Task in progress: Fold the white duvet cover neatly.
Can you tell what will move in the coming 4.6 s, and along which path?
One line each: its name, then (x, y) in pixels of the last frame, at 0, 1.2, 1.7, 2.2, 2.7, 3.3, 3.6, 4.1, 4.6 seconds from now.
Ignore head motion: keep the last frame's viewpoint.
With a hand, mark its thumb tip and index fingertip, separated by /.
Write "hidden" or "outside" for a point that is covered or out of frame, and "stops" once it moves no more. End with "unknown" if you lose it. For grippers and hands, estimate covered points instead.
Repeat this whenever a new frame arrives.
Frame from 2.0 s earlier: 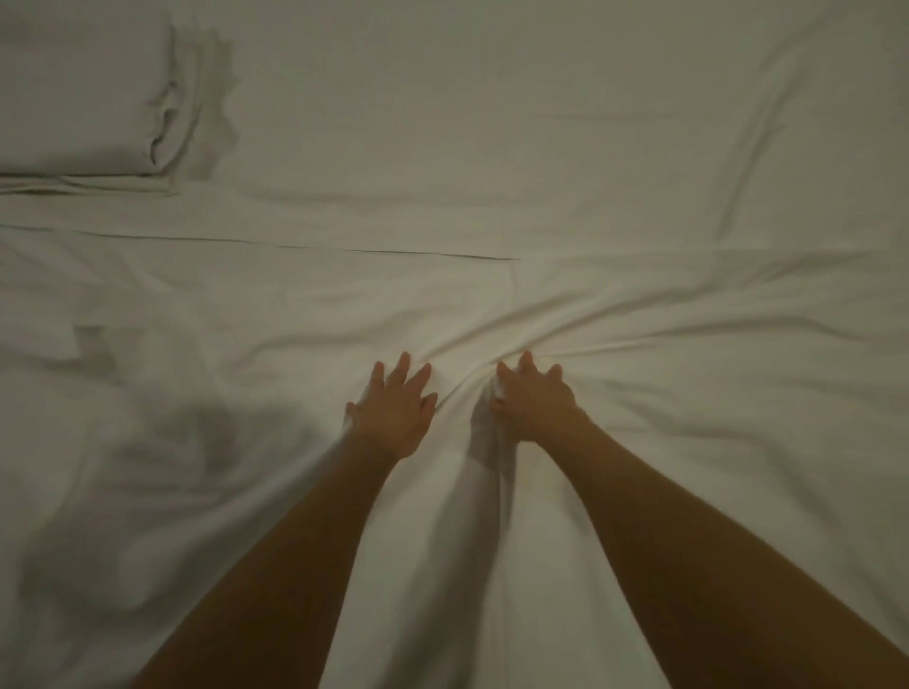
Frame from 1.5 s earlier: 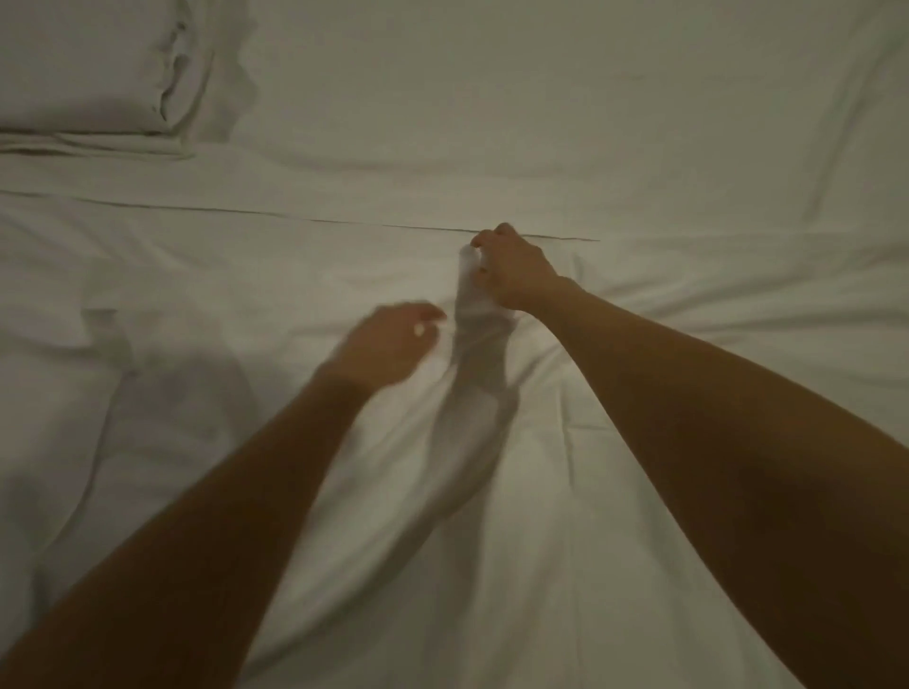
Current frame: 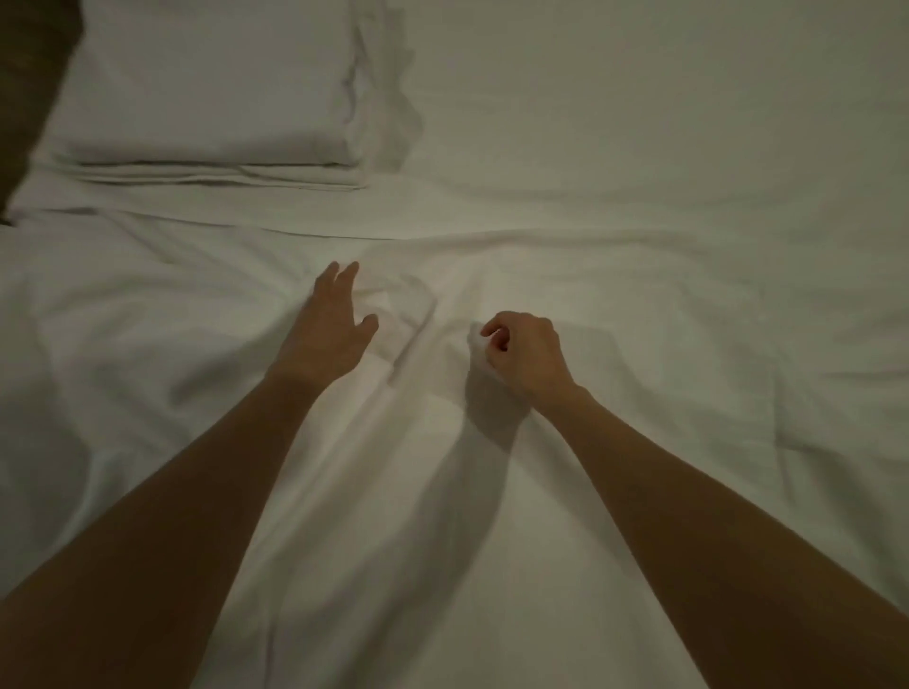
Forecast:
white duvet cover: (540, 476) (384, 475) (304, 466) (284, 429) (278, 417) (171, 402) (173, 391) (215, 405) (160, 438)
left hand: (371, 312)/(347, 260) (353, 374)/(364, 334) (229, 301)/(233, 282) (156, 282)/(164, 270) (112, 229)/(125, 214) (7, 258)/(21, 249) outside outside outside
right hand: (499, 337)/(483, 332) (452, 355)/(471, 337) (327, 266)/(332, 226) (320, 260)/(342, 260) (324, 239)/(340, 222) (110, 226)/(116, 208) (126, 210)/(128, 196) (119, 266)/(121, 222) (76, 365)/(72, 317)

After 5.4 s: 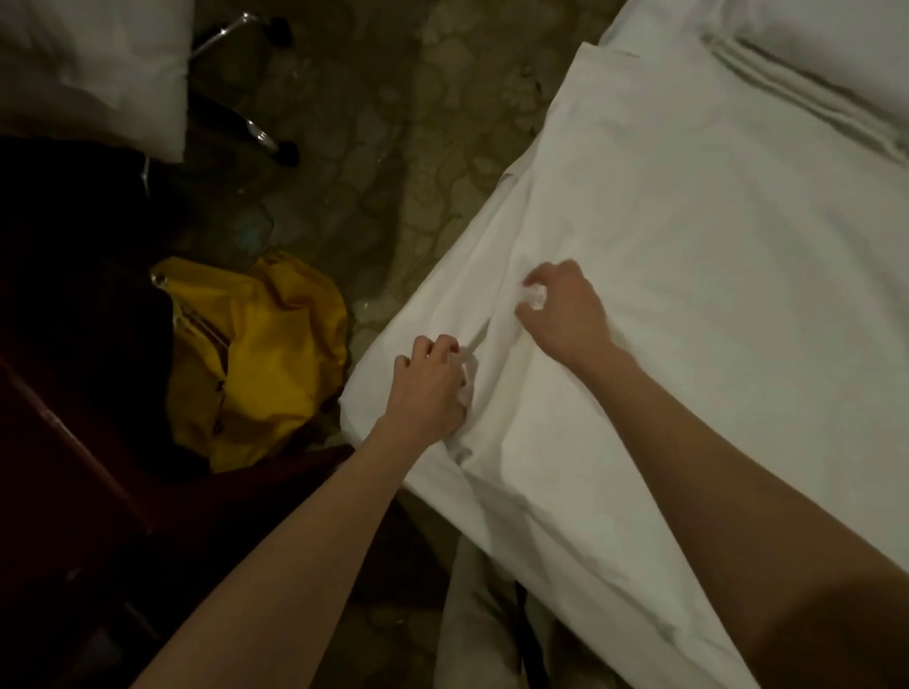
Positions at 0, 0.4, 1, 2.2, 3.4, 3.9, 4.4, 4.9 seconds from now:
white duvet cover: (724, 369) (723, 355) (701, 320) (666, 379) outside stops
left hand: (464, 382)/(460, 359) (456, 396)/(453, 389) (357, 361)/(349, 355) (353, 352)/(349, 343) unknown
right hand: (512, 302)/(522, 286) (460, 371)/(459, 354) (373, 294)/(385, 305) (557, 243)/(561, 198) unknown

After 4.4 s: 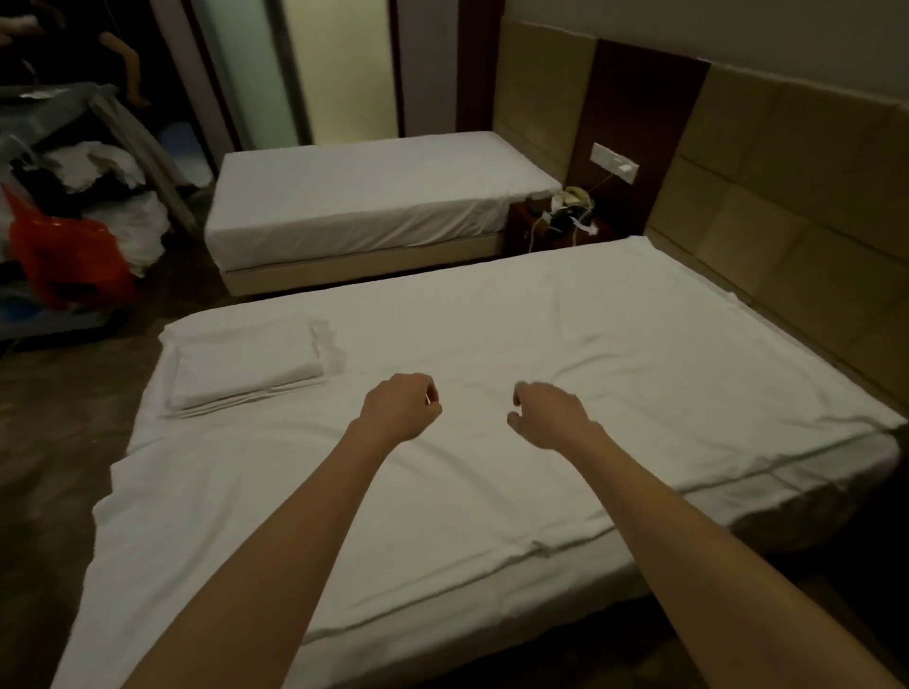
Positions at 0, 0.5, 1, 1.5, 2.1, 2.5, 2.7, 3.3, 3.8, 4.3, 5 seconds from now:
white duvet cover: (483, 455) (483, 455) (483, 455) (483, 455) (510, 451) (512, 437) (518, 437) (518, 437) (518, 437) (522, 432) (538, 428)
left hand: (433, 399)/(433, 398) (509, 374)/(507, 375) (515, 394)/(510, 396) (481, 392)/(472, 385) (466, 379)/(452, 361) (460, 360)/(456, 360) (482, 373)/(471, 356) (548, 450)/(528, 423) (569, 549)/(548, 507) (537, 533)/(537, 532) (569, 551)/(558, 537)
right hand: (507, 408)/(519, 396) (580, 401)/(587, 394) (558, 347)/(559, 345) (521, 368)/(520, 364) (504, 370)/(504, 352) (508, 344)/(510, 345) (513, 357)/(509, 346) (550, 423)/(544, 407) (606, 493)/(588, 474) (633, 499)/(621, 494) (651, 526)/(655, 528)

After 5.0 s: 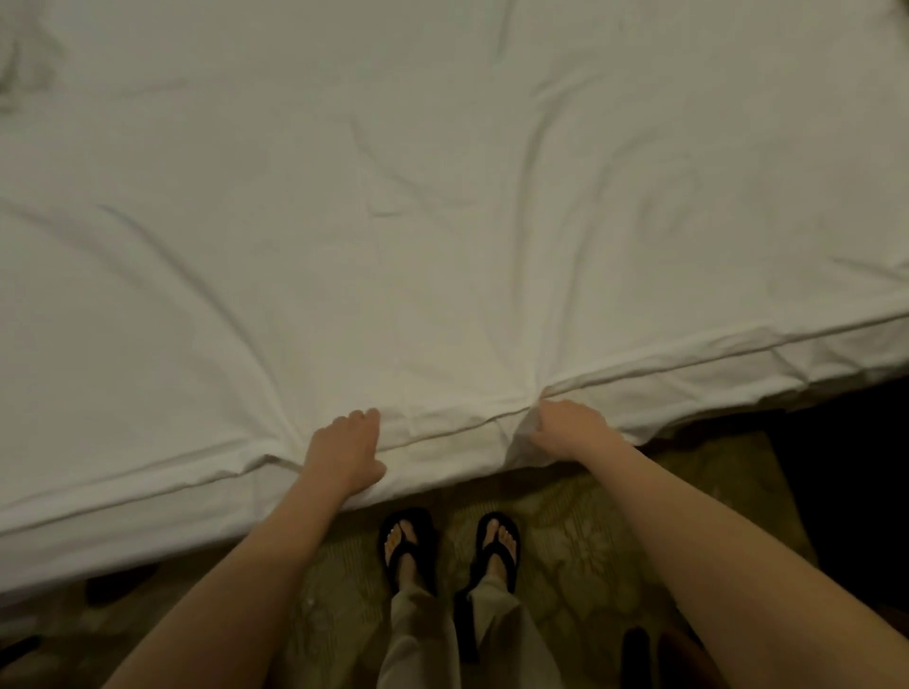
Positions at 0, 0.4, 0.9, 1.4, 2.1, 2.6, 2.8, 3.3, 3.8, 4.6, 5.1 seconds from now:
white duvet cover: (412, 234) (468, 237) (561, 222) (629, 192) (695, 151) (753, 138) (753, 134) (720, 149) (661, 154) (473, 230) (377, 239)
left hand: (378, 453)/(372, 426) (565, 403)/(557, 370) (599, 378)/(599, 371) (716, 365)/(708, 337) (834, 335)/(821, 312) outside (904, 324)/(904, 319) (901, 320)/(900, 319) (812, 334)/(813, 319) (580, 413)/(566, 408) (409, 404)/(418, 404)
right hand: (528, 426)/(540, 423) (632, 363)/(636, 378) (768, 310)/(775, 341) (857, 312)/(864, 325) outside outside outside outside (892, 281)/(878, 304) (599, 369)/(593, 372) (446, 394)/(447, 395)

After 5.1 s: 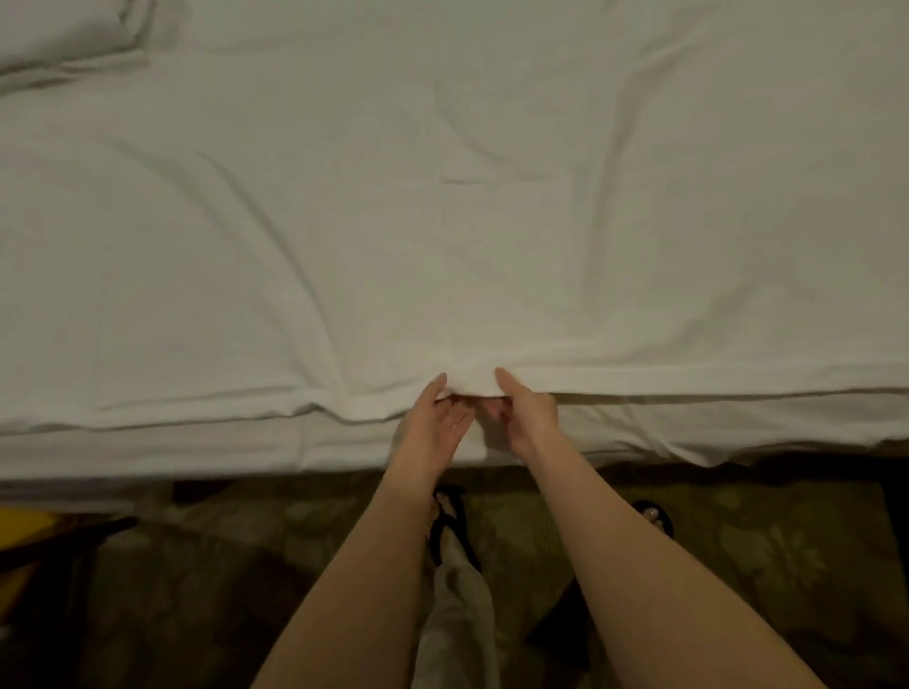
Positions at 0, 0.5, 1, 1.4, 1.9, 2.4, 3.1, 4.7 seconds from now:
white duvet cover: (447, 206) (400, 216) (363, 235) (289, 234) (244, 259) (164, 271) (72, 278) (22, 254)
left hand: (452, 377)/(462, 379) (375, 392)/(382, 392) (262, 376)/(283, 384) (161, 388)/(191, 391) (136, 425)/(147, 425) (8, 407)/(28, 407) outside outside
right hand: (492, 374)/(493, 375) (423, 371)/(429, 375) (411, 393)/(415, 401) (297, 355)/(312, 348) (309, 417)/(303, 421) (126, 408)/(157, 406) (90, 421)/(98, 416) outside

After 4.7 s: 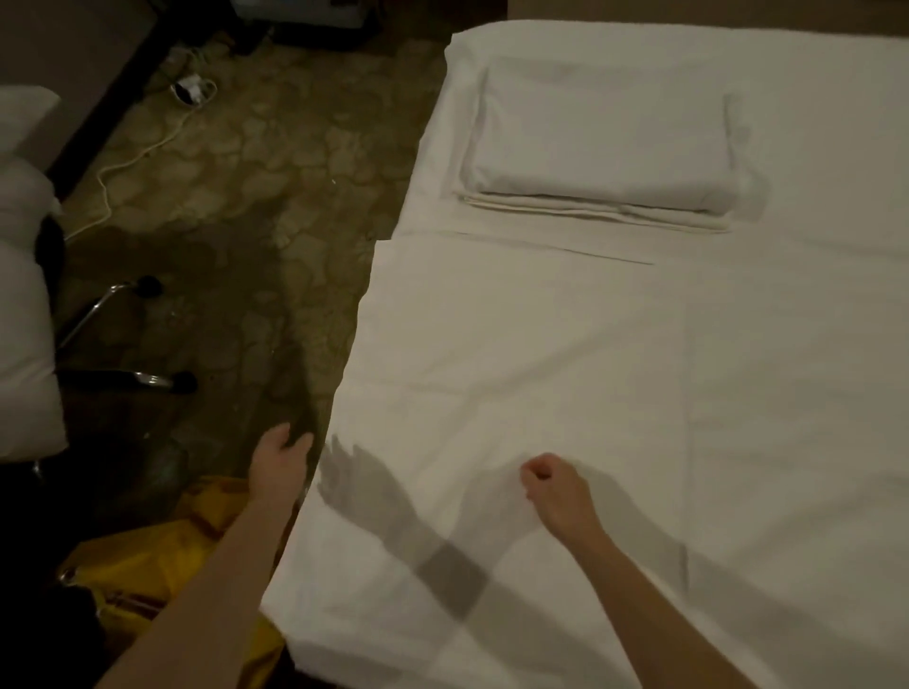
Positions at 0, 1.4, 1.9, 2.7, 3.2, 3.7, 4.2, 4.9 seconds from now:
white duvet cover: (646, 455) (596, 397) (635, 470) (762, 502) (828, 439) (773, 392) (712, 390) (712, 390)
left hand: (299, 431)/(293, 430) (382, 314)/(376, 321) (337, 529)/(293, 544) (398, 556)/(402, 559) (383, 387)/(410, 385) (431, 295)/(437, 303) (506, 508)/(501, 489) (194, 266)/(233, 266)
right hand: (522, 474)/(519, 480) (504, 323)/(515, 327) (501, 566)/(500, 539) outside (816, 509)/(787, 527) (802, 303)/(780, 315) (592, 422)/(591, 396) (381, 468)/(414, 437)

